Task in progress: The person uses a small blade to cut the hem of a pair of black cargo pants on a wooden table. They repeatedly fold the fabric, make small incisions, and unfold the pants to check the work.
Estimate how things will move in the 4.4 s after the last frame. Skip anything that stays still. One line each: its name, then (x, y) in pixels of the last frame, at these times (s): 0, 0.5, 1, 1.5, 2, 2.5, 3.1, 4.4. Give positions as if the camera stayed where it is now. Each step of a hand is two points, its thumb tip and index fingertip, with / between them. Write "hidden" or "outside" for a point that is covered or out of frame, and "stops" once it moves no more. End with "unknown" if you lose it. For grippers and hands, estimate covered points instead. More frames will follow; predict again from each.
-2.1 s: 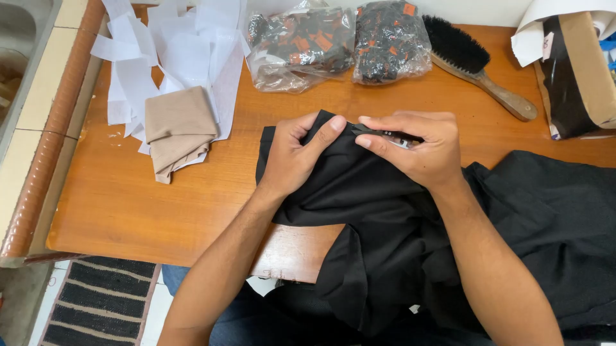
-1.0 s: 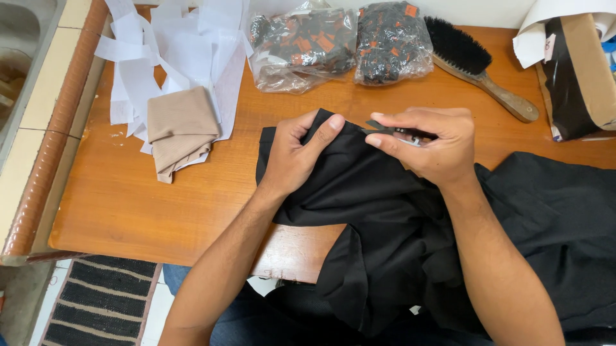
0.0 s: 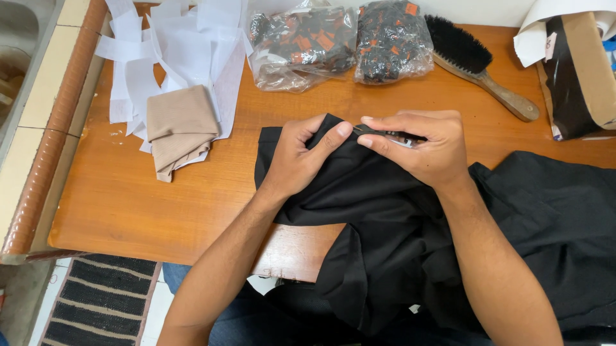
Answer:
small thread snips: (387, 135) (392, 133) (402, 126) (396, 134) (407, 142) (408, 116) (378, 134) (382, 132)
left hand: (347, 122)/(330, 154) (344, 121)/(329, 153) (342, 122)/(327, 154) (339, 112)/(326, 144) (336, 121)/(323, 145) (332, 117)/(320, 140) (334, 116)/(319, 140) (342, 129)/(338, 135)
right hand: (360, 135)/(363, 123) (362, 133)/(368, 120) (375, 117)/(377, 109) (371, 153)/(374, 143) (382, 165)/(385, 155) (381, 119)/(379, 106) (354, 133)/(359, 114) (358, 136)/(362, 112)

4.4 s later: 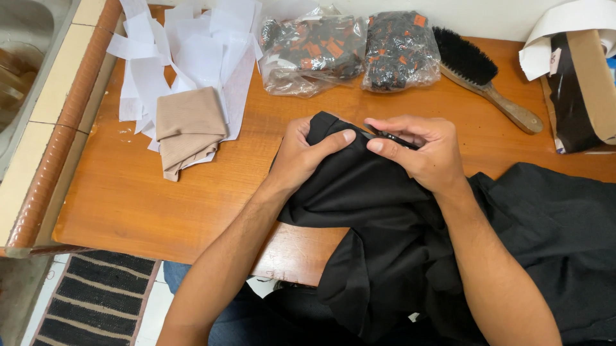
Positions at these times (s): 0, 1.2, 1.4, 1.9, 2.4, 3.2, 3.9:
small thread snips: (390, 138) (397, 139) (398, 139) (399, 136) (401, 132) (401, 132) (384, 134)
left hand: (351, 134)/(347, 140) (355, 137)/(356, 137) (359, 137)/(360, 137) (362, 144)/(362, 146) (365, 145)/(364, 144) (363, 144)/(361, 145) (359, 135)/(362, 132)
right hand: (366, 142)/(371, 118) (374, 141)/(372, 128) (376, 138)/(369, 128) (373, 144)/(372, 131) (374, 139)/(373, 131) (373, 138)/(376, 130) (381, 129)/(369, 126)

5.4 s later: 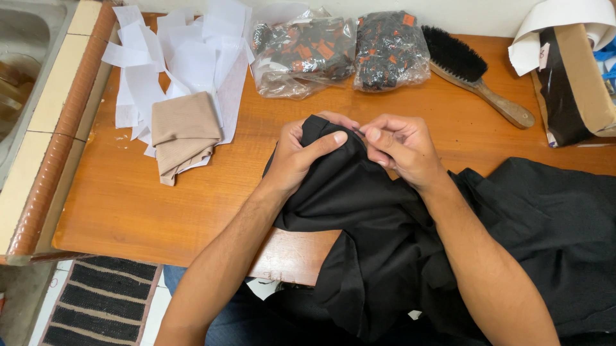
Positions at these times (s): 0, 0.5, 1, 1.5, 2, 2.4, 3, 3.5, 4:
black cargo pants: (388, 226) (386, 224) (392, 228) (387, 225) (384, 226) (385, 225) (379, 225) (420, 322) (468, 343)
small thread snips: (375, 138) (383, 126) (384, 127) (386, 128) (382, 129) (381, 131) (466, 76) (509, 222) outside
left hand: (348, 134)/(353, 128) (332, 124)/(335, 127) (356, 146)/(350, 133) (353, 140)/(350, 136) (347, 128)/(345, 135) (334, 117)/(337, 123) (198, 91)/(174, 121) outside (466, 233)/(473, 223)
right hand: (370, 129)/(357, 134) (362, 139)/(362, 130) (360, 138)/(366, 131) (361, 136)/(367, 132) (362, 129)/(365, 108) (361, 139)/(362, 134) (440, 80)/(457, 118) (467, 244)/(513, 227) outside

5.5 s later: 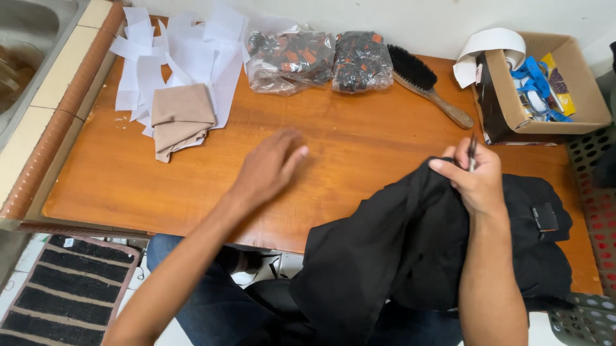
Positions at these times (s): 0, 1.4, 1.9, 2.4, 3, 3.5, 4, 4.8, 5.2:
black cargo pants: (395, 245) (381, 187) (373, 181) (369, 185) (363, 184) stops
small thread snips: (472, 156) (473, 114) (372, 104) (355, 125) (365, 116) (368, 116) (362, 119) (361, 109) (356, 113)
left hand: (305, 150)/(300, 139) (183, 120)/(186, 123) (277, 73)/(280, 90) (320, 107)/(323, 117) (313, 101)/(321, 111) (321, 113)/(319, 112) (325, 114)/(318, 123) (329, 121)/(320, 129) (329, 121)/(320, 129)
right hand: (432, 164)/(468, 169) (439, 132)/(484, 124) (342, 118)/(351, 104) (330, 130)/(350, 130) (338, 125)/(362, 126) (339, 121)/(363, 126) (339, 121)/(344, 118) (349, 115)/(345, 115) (342, 117)/(340, 117)

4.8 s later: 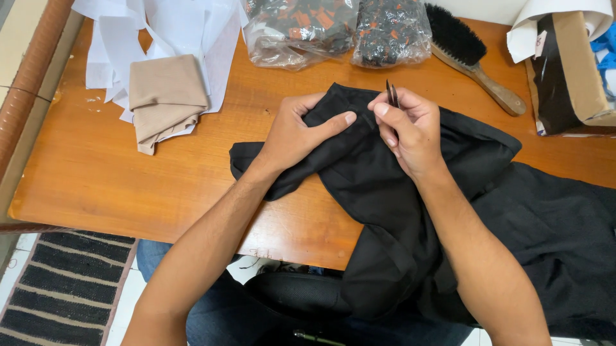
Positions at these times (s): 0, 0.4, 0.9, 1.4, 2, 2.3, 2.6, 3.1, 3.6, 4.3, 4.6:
small thread snips: (393, 97) (386, 102) (386, 98) (387, 109) (381, 117) (381, 123) (378, 114) (378, 125) (382, 124) (375, 130) (375, 126)
left hand: (352, 115)/(339, 125) (351, 114)/(339, 124) (350, 110)/(341, 117) (351, 113)/(350, 69) (338, 117)/(344, 101) (339, 121)/(353, 107) (343, 117)/(352, 108) (335, 113)/(343, 98) (340, 117)/(346, 104) (340, 130)/(346, 122) (339, 126)/(343, 121)
right hand: (377, 105)/(371, 104) (367, 108)/(364, 106) (383, 104)/(367, 100) (364, 117)/(366, 108) (356, 122)/(359, 117) (356, 126)/(359, 119) (372, 116)/(366, 105) (365, 126)/(366, 111) (358, 133)/(357, 116) (353, 136)/(353, 128) (368, 132)/(364, 110)

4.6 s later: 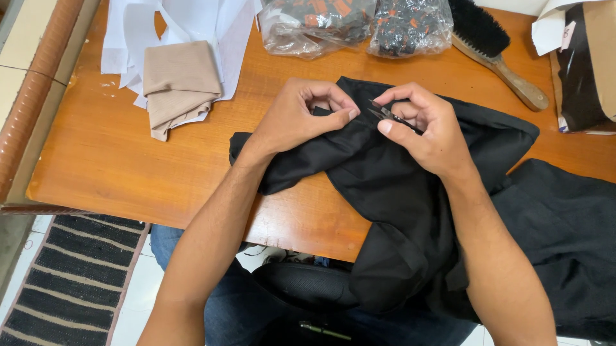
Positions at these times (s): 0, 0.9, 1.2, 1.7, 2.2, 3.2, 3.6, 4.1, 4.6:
small thread snips: (392, 116) (377, 125) (377, 126) (374, 119) (371, 121) (371, 121) (372, 120) (383, 122) (383, 125)
left hand: (355, 115)/(359, 110) (358, 114)/(361, 112) (354, 100)/(363, 100) (350, 91)/(359, 91) stops
right hand: (384, 122)/(381, 100) (375, 125)/(363, 122) (375, 126)/(363, 123) (376, 123)/(369, 117) (370, 130)/(365, 118) (370, 128)/(367, 118) (372, 124)/(367, 118) (370, 130)/(368, 113) (364, 134)/(367, 113)

